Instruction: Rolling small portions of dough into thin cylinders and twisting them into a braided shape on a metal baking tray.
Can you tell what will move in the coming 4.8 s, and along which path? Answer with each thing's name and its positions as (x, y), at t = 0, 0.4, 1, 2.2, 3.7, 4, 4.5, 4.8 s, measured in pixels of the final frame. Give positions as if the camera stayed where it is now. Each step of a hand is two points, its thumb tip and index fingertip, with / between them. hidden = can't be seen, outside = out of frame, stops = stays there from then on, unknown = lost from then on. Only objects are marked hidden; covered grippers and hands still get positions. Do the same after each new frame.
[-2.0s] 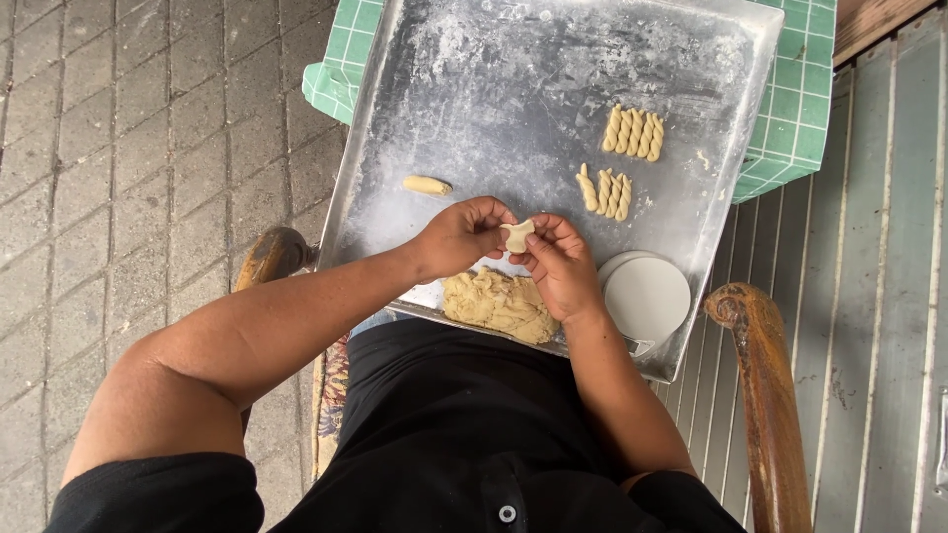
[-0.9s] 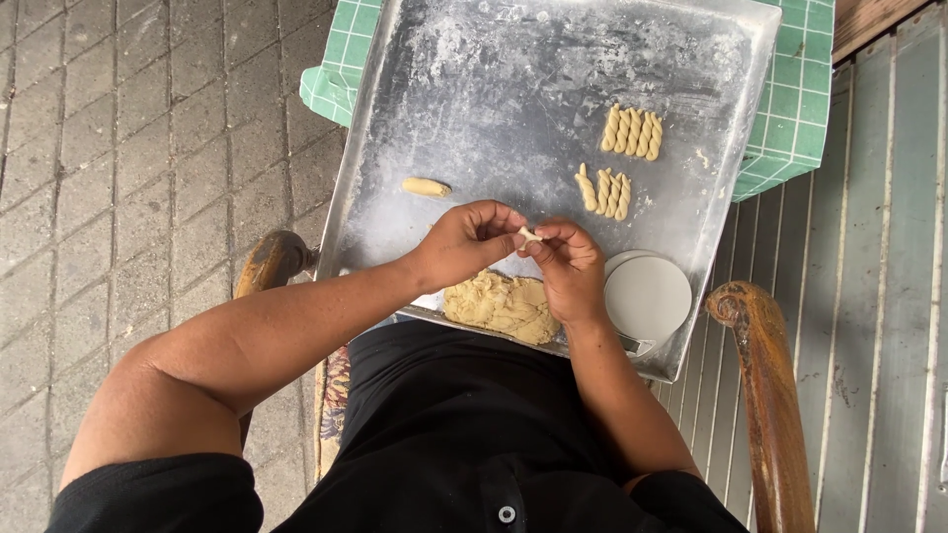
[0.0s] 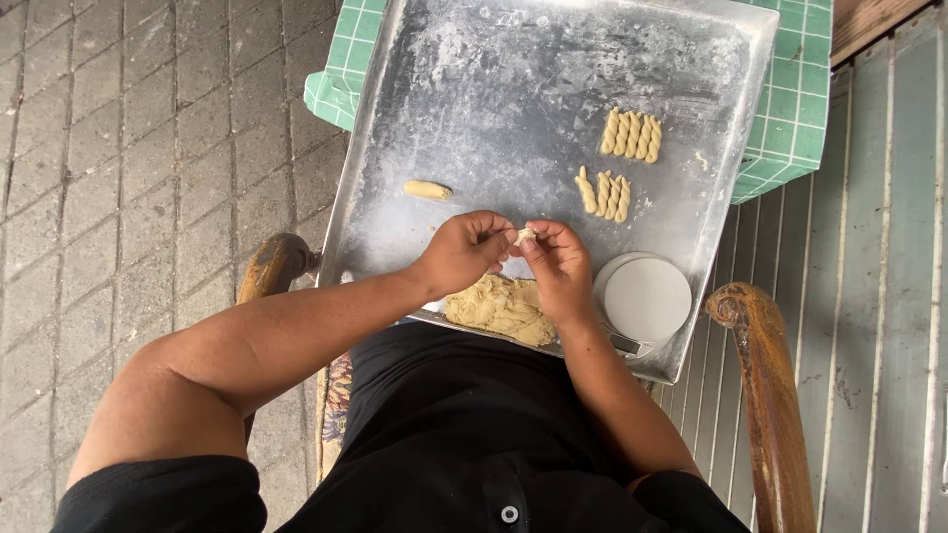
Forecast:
small piece of dough: (524, 235) (520, 240) (517, 254) (513, 241) stops
left hand: (514, 236)/(517, 242) (515, 237)/(506, 251) (521, 241)/(509, 266) (515, 251)/(512, 236) (507, 257)/(508, 238) (510, 257)/(511, 232) (507, 246)/(510, 238) (510, 253)/(509, 244)
right hand: (526, 241)/(529, 224) (529, 244)/(527, 230) (531, 249)/(522, 234) (526, 240)/(524, 241) stops

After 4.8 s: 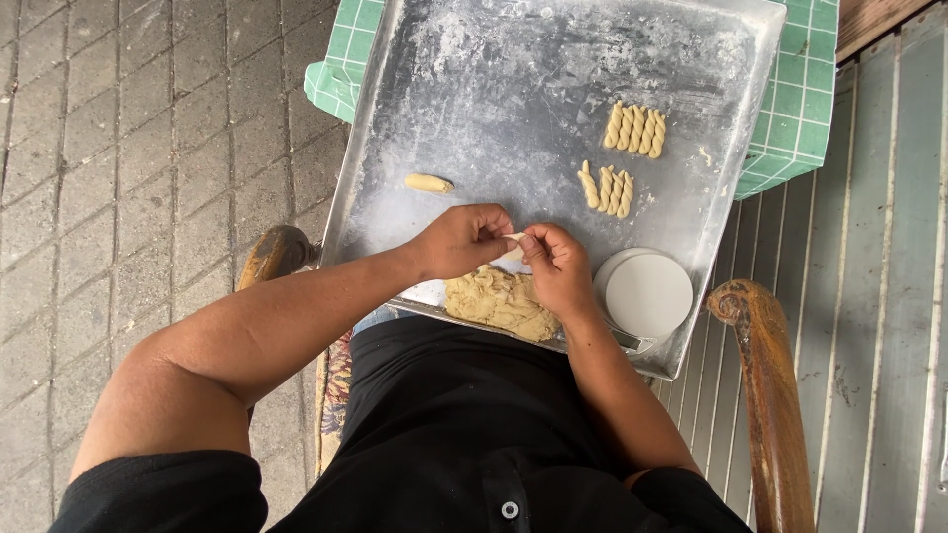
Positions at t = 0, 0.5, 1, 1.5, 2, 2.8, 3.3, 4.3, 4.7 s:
left hand: (512, 247)/(510, 238) (506, 238)/(509, 229) (507, 247)/(510, 230) (512, 242)/(512, 228) (510, 252)/(507, 239) (504, 240)/(507, 229) (512, 244)/(511, 235) (509, 253)/(512, 226) (504, 235)/(511, 215)
right hand: (525, 235)/(521, 237) (532, 232)/(518, 231) (521, 240)/(529, 216) (515, 245)/(534, 214) (525, 238)/(523, 236) (520, 240)/(533, 216) (516, 243)/(521, 239) (525, 233)/(517, 236) (533, 234)/(530, 207)

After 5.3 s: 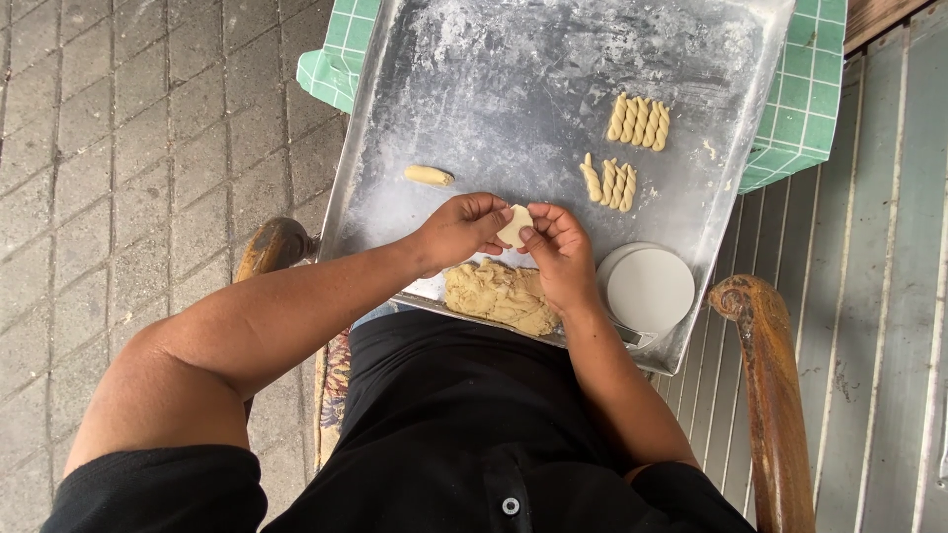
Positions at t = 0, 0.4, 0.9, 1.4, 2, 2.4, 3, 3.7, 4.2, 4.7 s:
left hand: (509, 214)/(515, 220) (516, 237)/(518, 228) (504, 224)/(514, 217) (514, 233)/(513, 213) (508, 233)/(511, 219) (515, 222)/(504, 238) (519, 223)/(508, 247) (519, 226)/(502, 252) (520, 220)/(506, 249) (522, 230)/(507, 243)

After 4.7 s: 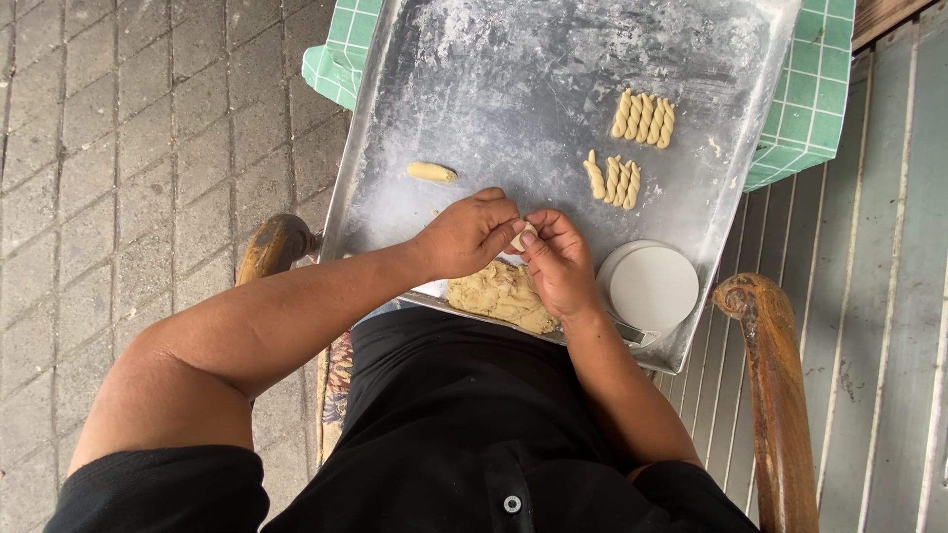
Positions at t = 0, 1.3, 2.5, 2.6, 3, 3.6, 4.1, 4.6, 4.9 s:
left hand: (524, 227)/(509, 241) (516, 225)/(513, 219) (510, 238)/(511, 226) (511, 238)/(511, 224) (516, 243)/(515, 227) (510, 239)/(511, 228) (515, 246)/(515, 229) (509, 237)/(514, 226) (510, 240)/(512, 226)

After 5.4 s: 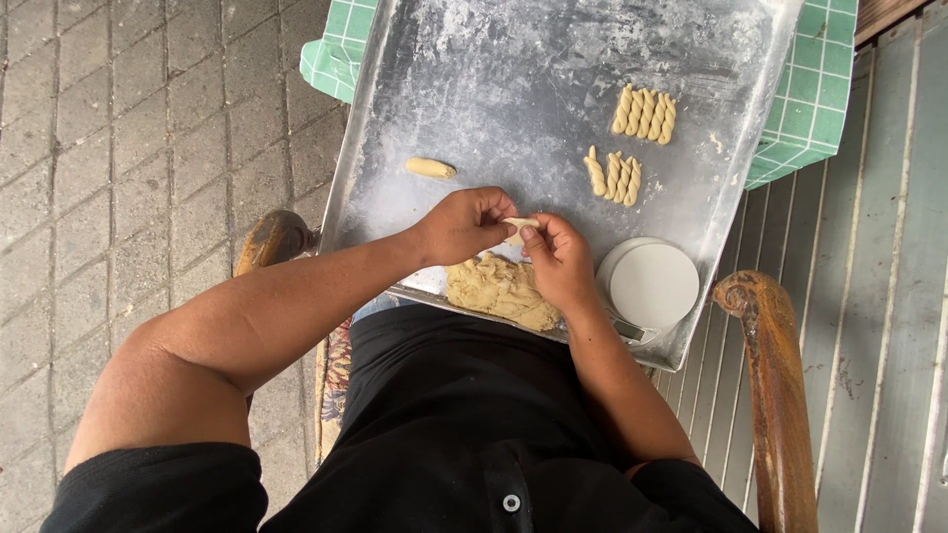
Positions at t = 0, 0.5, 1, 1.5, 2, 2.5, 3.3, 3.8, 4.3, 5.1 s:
left hand: (512, 233)/(512, 224) (513, 228)/(513, 218) (510, 239)/(513, 223) (510, 230)/(516, 219) (509, 229)/(511, 220) (518, 230)/(521, 218) (514, 226)/(521, 202) (522, 232)/(521, 227) (517, 214)/(521, 214) (517, 233)/(522, 218)
right hand: (526, 227)/(521, 222) (526, 228)/(521, 230) (529, 227)/(526, 230) (523, 231)/(549, 188) (539, 218)/(526, 200) (523, 226)/(521, 223) (528, 227)/(529, 221) (532, 225)/(533, 220) (531, 220)/(532, 199) (531, 229)/(540, 213)

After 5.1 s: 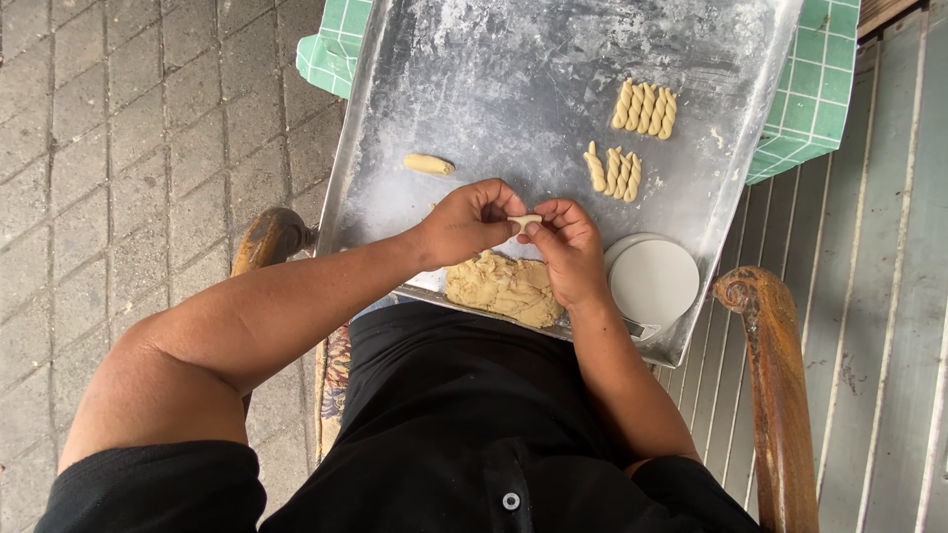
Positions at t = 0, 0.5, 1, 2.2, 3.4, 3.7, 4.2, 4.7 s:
left hand: (516, 230)/(521, 215) (519, 219)/(525, 206) (520, 219)/(530, 198) (517, 212)/(504, 237) (521, 218)/(504, 240) (519, 220)/(503, 237) (520, 220)/(500, 238) (517, 218)/(495, 237)

